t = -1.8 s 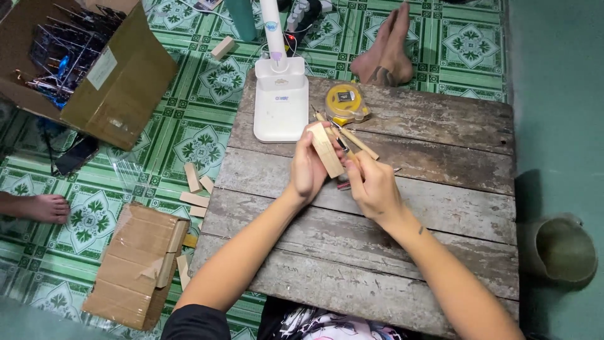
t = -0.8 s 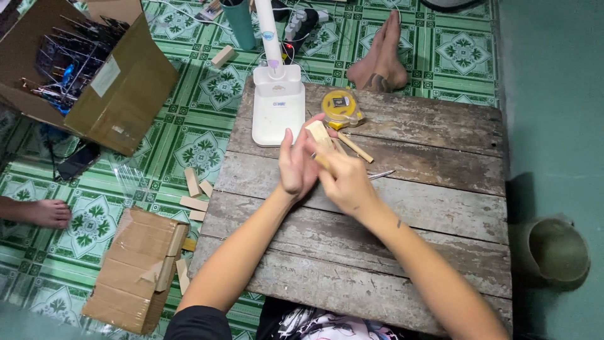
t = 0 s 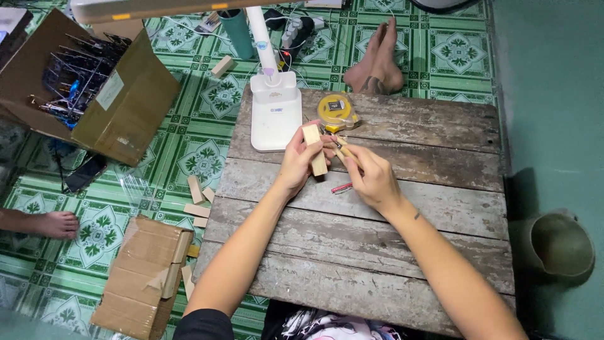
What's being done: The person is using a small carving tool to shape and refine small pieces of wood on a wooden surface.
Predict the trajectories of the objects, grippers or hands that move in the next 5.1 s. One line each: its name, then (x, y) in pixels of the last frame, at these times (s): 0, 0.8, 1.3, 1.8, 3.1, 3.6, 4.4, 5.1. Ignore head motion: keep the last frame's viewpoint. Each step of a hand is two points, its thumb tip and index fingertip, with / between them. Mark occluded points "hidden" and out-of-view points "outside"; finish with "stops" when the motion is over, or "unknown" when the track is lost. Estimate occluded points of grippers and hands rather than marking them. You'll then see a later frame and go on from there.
wooden-handled carving tool: (347, 154) (350, 171) (348, 165) (346, 162) (346, 160) (341, 164) (331, 164) (330, 165)
left hand: (322, 141)/(319, 120) (294, 130)/(300, 112) (321, 141)/(328, 130) (325, 148)/(318, 123) (325, 152)/(329, 126) (328, 154)/(329, 128) (326, 150)/(326, 126) (335, 156)/(326, 127)
right hand: (345, 155)/(340, 147) (342, 174)/(340, 164) (337, 163)/(337, 158) (340, 161)/(339, 158) (340, 161)/(341, 158) (336, 168)/(335, 168) (332, 169)/(331, 184) (334, 170)/(334, 192)

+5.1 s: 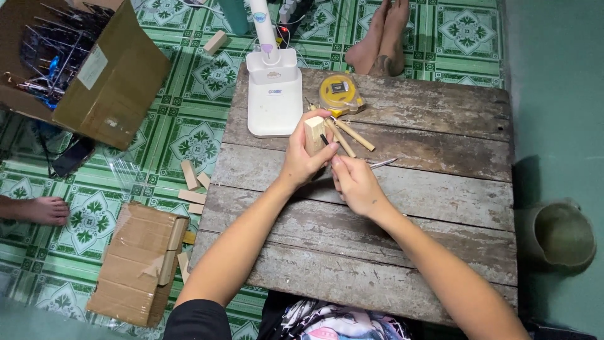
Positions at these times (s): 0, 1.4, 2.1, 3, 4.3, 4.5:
left hand: (338, 144)/(329, 113) (329, 128)/(333, 127) (334, 143)/(329, 116) (329, 143)/(323, 111) (330, 138)/(326, 117) (327, 135)/(328, 121)
right hand: (336, 159)/(336, 183) (336, 145)/(332, 171) (330, 155)/(333, 181) (329, 161)/(330, 184) (332, 153)/(330, 179) (329, 150)/(327, 175)

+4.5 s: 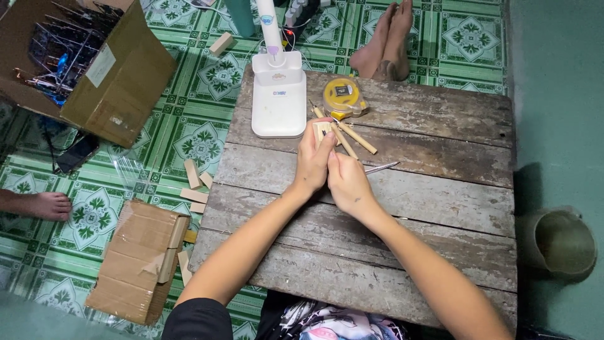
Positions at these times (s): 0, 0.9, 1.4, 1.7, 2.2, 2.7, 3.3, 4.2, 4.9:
small pale wooden block: (322, 137) (318, 136) (322, 134) (321, 132) (318, 138) (321, 146) (322, 147) (323, 149) (326, 152)
wooden-handled carving tool: (333, 151) (331, 153) (335, 144) (334, 141) (327, 151) (346, 138) (334, 155) stops
left hand: (330, 135)/(332, 121) (334, 136)/(326, 116) (333, 127)/(333, 126) (331, 125)/(334, 122) (303, 122)/(326, 121) (301, 125)/(330, 122) (304, 123)/(325, 125) (302, 127)/(328, 140) (307, 130)/(333, 145)
right hand: (332, 150)/(329, 176) (333, 154)/(333, 180) (332, 145)/(330, 170) (334, 141)/(332, 167) (327, 155)/(327, 180) (344, 138)/(343, 165) (335, 158)/(335, 181) (338, 155)/(338, 184) (335, 152)/(339, 179)

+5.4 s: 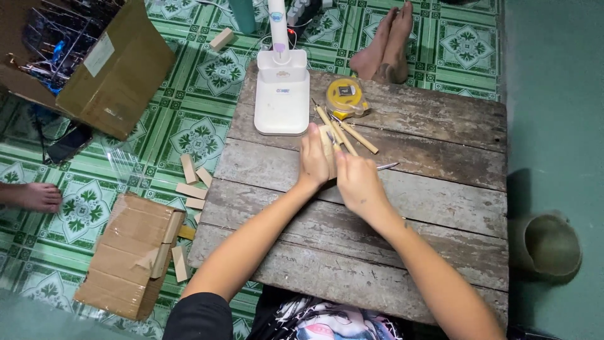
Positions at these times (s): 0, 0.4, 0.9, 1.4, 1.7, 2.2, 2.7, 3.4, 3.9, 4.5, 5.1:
small pale wooden block: (327, 151) (323, 148) (320, 146) (322, 147) (320, 148) (324, 148) (321, 148) (327, 154) (328, 149) (355, 125) (323, 95)
wooden-handled carving tool: (337, 148) (344, 141) (344, 137) (331, 137) (353, 111) (334, 145) (359, 143) (374, 167) (359, 184) (401, 152) (401, 119)
left hand: (310, 126)/(333, 143) (300, 121)/(329, 139) (299, 122)/(329, 140) (312, 127)/(333, 138) (298, 123)/(327, 143) (309, 128)/(333, 149) (302, 118)/(329, 136) (320, 122)/(347, 131) (330, 117)/(353, 127) (347, 151)/(344, 106) (310, 100)/(307, 83)
right hand: (335, 151)/(337, 176) (344, 147)/(342, 170) (344, 141)/(344, 169) (327, 140)/(327, 161) (352, 115)/(353, 145) (331, 147)/(334, 170) (353, 148)/(351, 176) (355, 158)/(357, 157) (331, 173)/(339, 156) (358, 139)/(387, 102) (363, 107)/(367, 86)

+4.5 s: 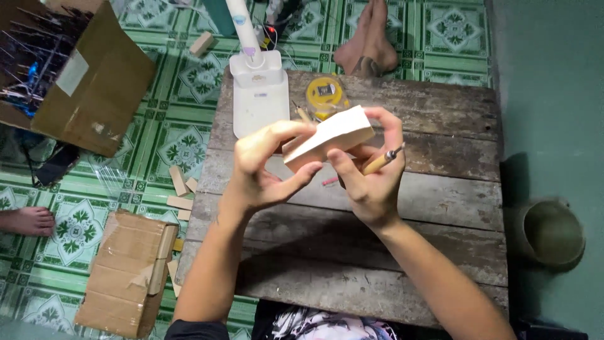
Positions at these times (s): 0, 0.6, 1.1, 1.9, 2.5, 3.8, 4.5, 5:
small pale wooden block: (327, 138) (290, 109) (287, 106) (329, 144) (307, 138) (307, 139) (301, 135) (290, 134)
wooden-handled carving tool: (379, 162) (376, 128) (377, 122) (363, 134) (327, 144) (324, 152) (313, 151) (306, 143)
left hand: (321, 166)/(313, 119) (272, 118)/(269, 100) (272, 121)/(263, 88) (342, 170)/(334, 121) (315, 134)/(303, 105) (322, 141)/(308, 112) (313, 134)/(308, 115) (300, 124)/(293, 102)
right hand: (332, 152)/(361, 109) (334, 117)/(337, 94) (333, 106)/(331, 81) (337, 138)/(340, 109) (328, 152)/(324, 148) (323, 159)/(325, 164) (311, 158)/(311, 165) (315, 156)/(314, 157)

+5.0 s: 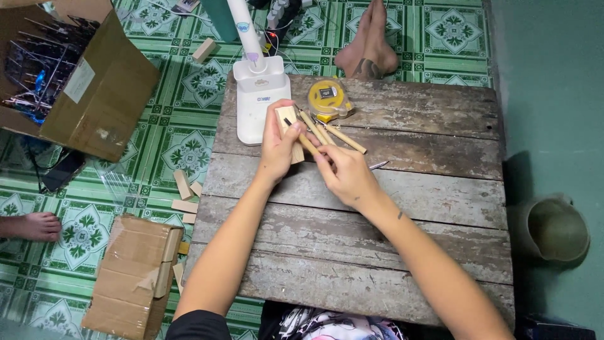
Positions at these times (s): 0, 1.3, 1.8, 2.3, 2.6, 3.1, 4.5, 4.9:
small pale wooden block: (290, 133) (295, 136) (298, 137) (297, 133) (303, 135) (306, 138) (271, 123) (269, 122)
wooden-handled carving tool: (306, 142) (311, 148) (314, 149) (315, 150) (317, 150) (318, 152) (342, 133) (337, 136)
left hand: (299, 123)/(292, 101) (308, 129)/(301, 109) (312, 131)/(305, 110) (315, 132)/(301, 107) (320, 140)/(308, 111) (318, 139)/(313, 120) (285, 124)/(276, 107) (284, 123)/(273, 106)
right hand: (316, 154)/(314, 156) (311, 161)/(305, 159) (314, 164)/(310, 160) (317, 158)/(314, 162) (313, 156)/(311, 163) (317, 160)/(321, 176) (351, 145)/(353, 132) (339, 148)/(342, 137)

